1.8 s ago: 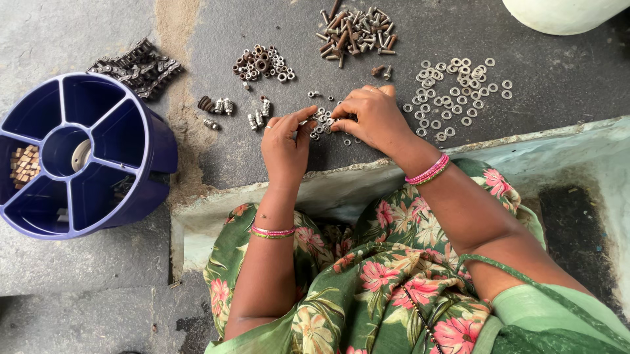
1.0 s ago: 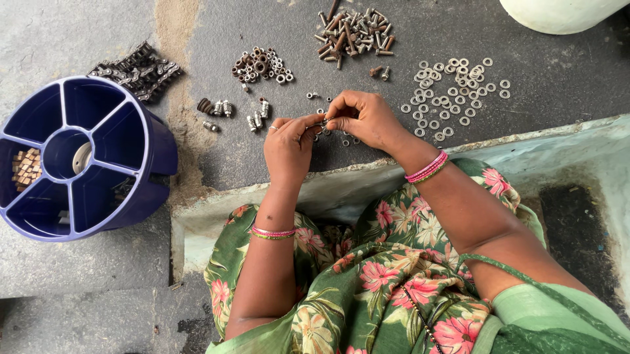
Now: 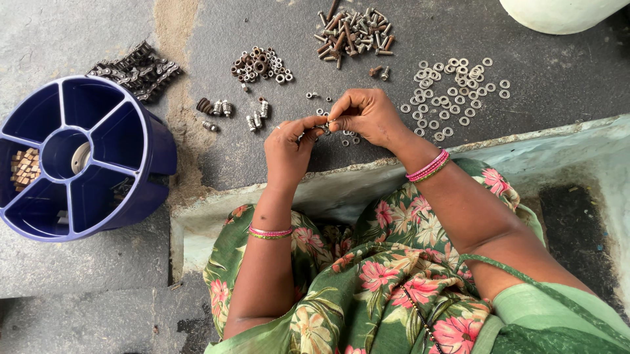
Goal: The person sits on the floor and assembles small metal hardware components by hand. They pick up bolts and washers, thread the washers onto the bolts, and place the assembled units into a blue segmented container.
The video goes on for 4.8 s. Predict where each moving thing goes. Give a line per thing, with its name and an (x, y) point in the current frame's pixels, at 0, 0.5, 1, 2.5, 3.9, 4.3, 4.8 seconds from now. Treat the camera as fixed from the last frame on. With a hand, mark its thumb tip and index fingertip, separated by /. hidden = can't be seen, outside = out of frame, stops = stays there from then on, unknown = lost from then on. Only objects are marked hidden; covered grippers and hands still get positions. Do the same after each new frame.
steel bolt stacked with washers: (325, 126) (324, 125) (322, 121) (318, 123) (308, 116) (312, 119) (308, 124)
left hand: (322, 131)/(322, 119) (325, 130)/(325, 113) (322, 129)/(320, 112) (323, 132)/(317, 108) (315, 123)/(305, 109) (316, 124)/(310, 111) (311, 128)/(311, 116)
right hand: (332, 125)/(334, 119) (329, 121)/(333, 115) (327, 118)/(334, 110) (325, 130)/(324, 118) (329, 113)/(325, 105) (324, 116)/(323, 108) (320, 128)/(315, 118)

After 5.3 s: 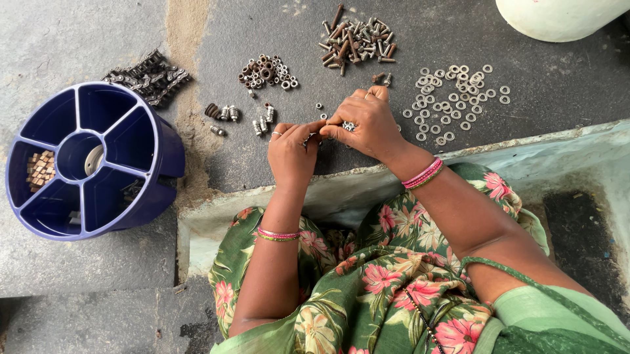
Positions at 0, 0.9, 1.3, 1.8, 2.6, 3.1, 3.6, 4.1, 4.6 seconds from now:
steel bolt stacked with washers: (314, 135) (314, 135) (316, 129) (317, 131) (319, 132) (318, 130) (287, 122) stops
left hand: (317, 135)/(323, 122) (318, 134)/(321, 123) (317, 131)/(316, 118) (318, 132)/(318, 121) (317, 135)/(319, 122) (320, 131)/(317, 119) (290, 124)/(284, 118) (296, 125)/(286, 119) (297, 126)/(288, 118)
right hand: (321, 135)/(336, 129) (320, 131)/(335, 123) (326, 125)/(336, 125) (329, 131)/(327, 122) (325, 126)/(337, 122) (325, 123)/(337, 118) (394, 78)/(382, 58) (388, 76)/(379, 43) (390, 76)/(370, 58)

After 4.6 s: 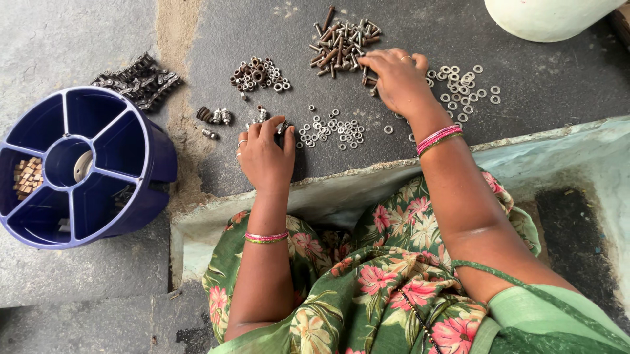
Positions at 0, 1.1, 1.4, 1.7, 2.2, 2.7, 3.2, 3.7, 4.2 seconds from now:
small steel bolt: (365, 72) (306, 139) (269, 126) (281, 127) (284, 125) (295, 127) (318, 135) stops
bunch of small silver washers: (332, 131) (332, 131) (333, 131) (326, 135) (321, 140) (341, 129) (331, 138) stops
left hand: (289, 128)/(280, 120) (305, 138)/(307, 129) (273, 127)/(272, 120) (286, 128)/(284, 123) (291, 125)/(287, 119) (301, 128)/(296, 123) (321, 139)/(319, 130) (317, 135)/(313, 126) (316, 136)/(313, 130)
right hand: (380, 77)/(361, 60) (319, 144)/(321, 130) (305, 160)/(295, 142) (340, 128)/(327, 121) (319, 140)/(308, 119) (338, 150)/(329, 120) (334, 145)/(327, 127) (333, 140)/(328, 130) (331, 132)/(326, 125)

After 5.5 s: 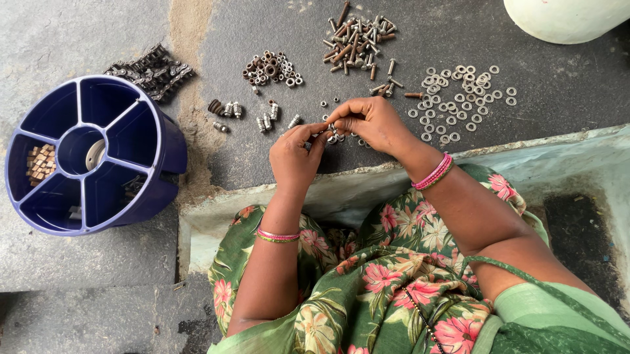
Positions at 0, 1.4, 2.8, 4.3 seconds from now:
right hand: (336, 125)/(329, 121) (335, 129)/(332, 123) (335, 122)/(335, 114) (357, 149)/(348, 117)

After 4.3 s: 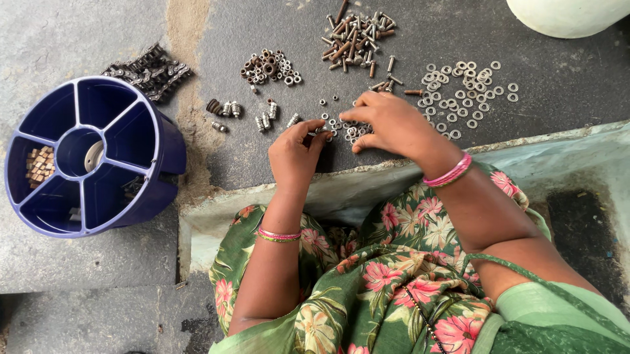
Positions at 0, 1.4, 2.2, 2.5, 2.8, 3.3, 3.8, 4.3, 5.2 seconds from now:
right hand: (354, 148)/(345, 116) (329, 133)/(327, 128) (332, 125)/(332, 120) (333, 130)/(332, 123) (343, 102)/(337, 89) (332, 115)/(332, 108) (335, 116)/(336, 109) (338, 122)/(338, 118) (340, 131)/(336, 127)

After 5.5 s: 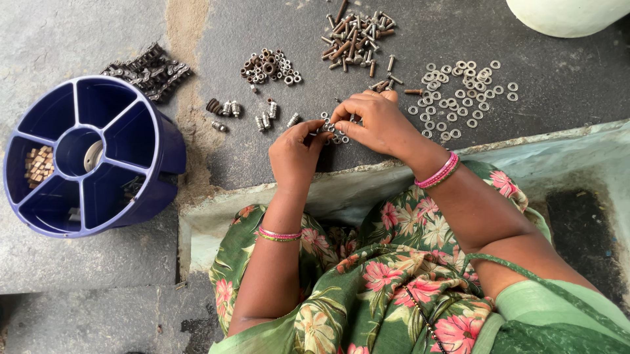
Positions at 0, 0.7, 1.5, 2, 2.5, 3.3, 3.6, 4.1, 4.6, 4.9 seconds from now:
right hand: (337, 127)/(338, 123) (330, 129)/(327, 123) (328, 132)/(325, 125) (323, 137)/(328, 123) (324, 131)/(336, 122) (329, 129)/(323, 115) (330, 128)/(327, 116) (329, 119)/(334, 119) (332, 124)/(333, 119) (333, 126)/(332, 119)

